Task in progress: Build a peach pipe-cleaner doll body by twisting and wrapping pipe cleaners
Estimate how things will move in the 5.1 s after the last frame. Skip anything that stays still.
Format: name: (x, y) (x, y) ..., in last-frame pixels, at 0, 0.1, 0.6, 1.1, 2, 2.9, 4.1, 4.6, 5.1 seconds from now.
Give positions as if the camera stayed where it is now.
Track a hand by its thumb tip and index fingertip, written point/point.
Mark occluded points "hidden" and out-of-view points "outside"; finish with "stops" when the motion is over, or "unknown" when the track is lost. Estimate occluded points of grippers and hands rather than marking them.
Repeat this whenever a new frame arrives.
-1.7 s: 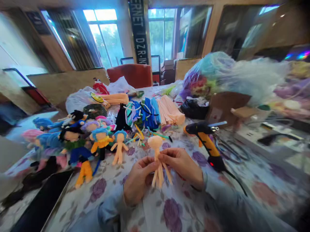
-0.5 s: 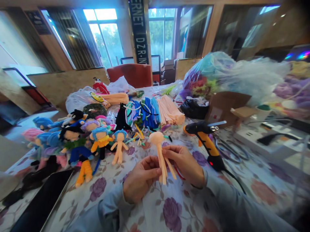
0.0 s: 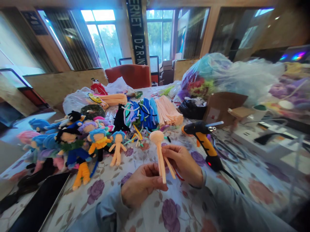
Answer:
peach pipe-cleaner doll body: (160, 155) (160, 155) (159, 156) (156, 161) (155, 159) (154, 161) stops
left hand: (167, 182)/(165, 175) (167, 180)/(165, 175) (157, 167)/(159, 163) (157, 161)/(155, 160) (156, 159)/(156, 159) (156, 160)/(155, 160) (153, 159)/(154, 157) (154, 160)/(156, 158) (156, 161)/(154, 161)
right hand: (160, 150)/(160, 154) (160, 150)/(160, 154) (160, 152)/(159, 156) (156, 157)/(153, 158) (157, 161)/(152, 156) (155, 161)/(157, 156) (156, 165)/(155, 156) (154, 165)/(159, 162) (158, 165)/(152, 163)

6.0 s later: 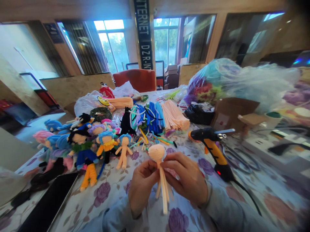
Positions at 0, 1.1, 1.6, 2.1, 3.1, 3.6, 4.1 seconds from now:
left hand: (164, 168)/(160, 171) (165, 169)/(163, 168) (166, 168)/(165, 168) (159, 162)/(164, 166) (159, 164)/(161, 162) (157, 163)/(161, 162) (160, 164)/(164, 164)
right hand: (164, 171)/(161, 168) (166, 167)/(163, 168) (166, 164)/(166, 169) (164, 166)/(162, 168) (160, 171)/(165, 167) (164, 158)/(163, 162) (162, 164)/(163, 167)

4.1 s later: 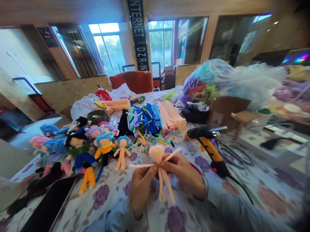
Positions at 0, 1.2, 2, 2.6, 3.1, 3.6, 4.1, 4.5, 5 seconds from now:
peach pipe-cleaner doll body: (160, 167) (151, 157) (147, 159) (148, 159) (149, 160) (152, 163) (155, 166) (161, 169) (160, 166)
left hand: (157, 164)/(162, 164) (157, 163)/(160, 162) (150, 159)/(154, 157) (148, 158)/(152, 159) (150, 158)/(152, 157) (155, 160)/(158, 160) (161, 165)/(162, 167) (165, 168)/(169, 170) (158, 164)/(160, 164)
right hand: (159, 164)/(161, 167) (158, 163)/(157, 158) (154, 170)/(153, 181) (154, 172)/(155, 188) (153, 174)/(155, 186) (157, 167)/(160, 164) (161, 161)/(164, 166) (161, 164)/(164, 168) (160, 160)/(163, 169)

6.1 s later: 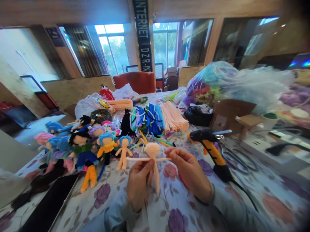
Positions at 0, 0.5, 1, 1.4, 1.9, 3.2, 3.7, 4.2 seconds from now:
peach pipe-cleaner doll body: (154, 162) (148, 159) (154, 163) (156, 166) (158, 164) (167, 162) (168, 162) (163, 166)
left hand: (155, 161)/(153, 162) (149, 158)/(149, 159) (153, 161)/(152, 160) (156, 164)/(156, 164) (153, 161)/(155, 163) (148, 157)/(147, 161) (145, 156)/(144, 158) unknown
right hand: (171, 153)/(169, 157) (173, 159)/(177, 170) (221, 220)/(226, 227) (159, 180)/(157, 174) (156, 169)/(156, 173) (165, 158)/(165, 166) (165, 159)/(167, 166) (161, 166)/(163, 169)

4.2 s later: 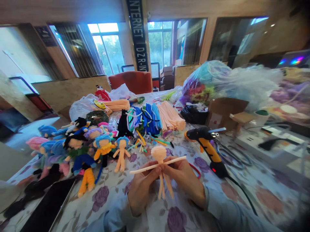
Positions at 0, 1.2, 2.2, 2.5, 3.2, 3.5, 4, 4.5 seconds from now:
peach pipe-cleaner doll body: (161, 166) (151, 164) (153, 166) (154, 166) stops
right hand: (159, 166)/(161, 169) (165, 157)/(167, 163) (167, 157)/(166, 163) (168, 160)/(170, 164) (164, 160)/(164, 159) (163, 165)/(163, 165) (163, 165)/(164, 165) (164, 169)/(166, 173)

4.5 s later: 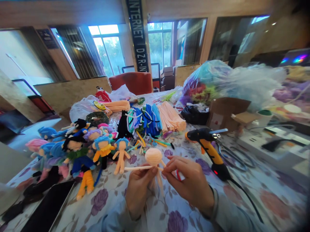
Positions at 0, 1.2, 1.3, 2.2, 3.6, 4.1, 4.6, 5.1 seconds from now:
right hand: (165, 171)/(166, 176) (163, 172)/(162, 170) (162, 172)/(163, 172) (166, 171)/(168, 176) (165, 163)/(167, 171) (164, 163)/(165, 167) (164, 162)/(166, 169) (162, 164)/(163, 169)

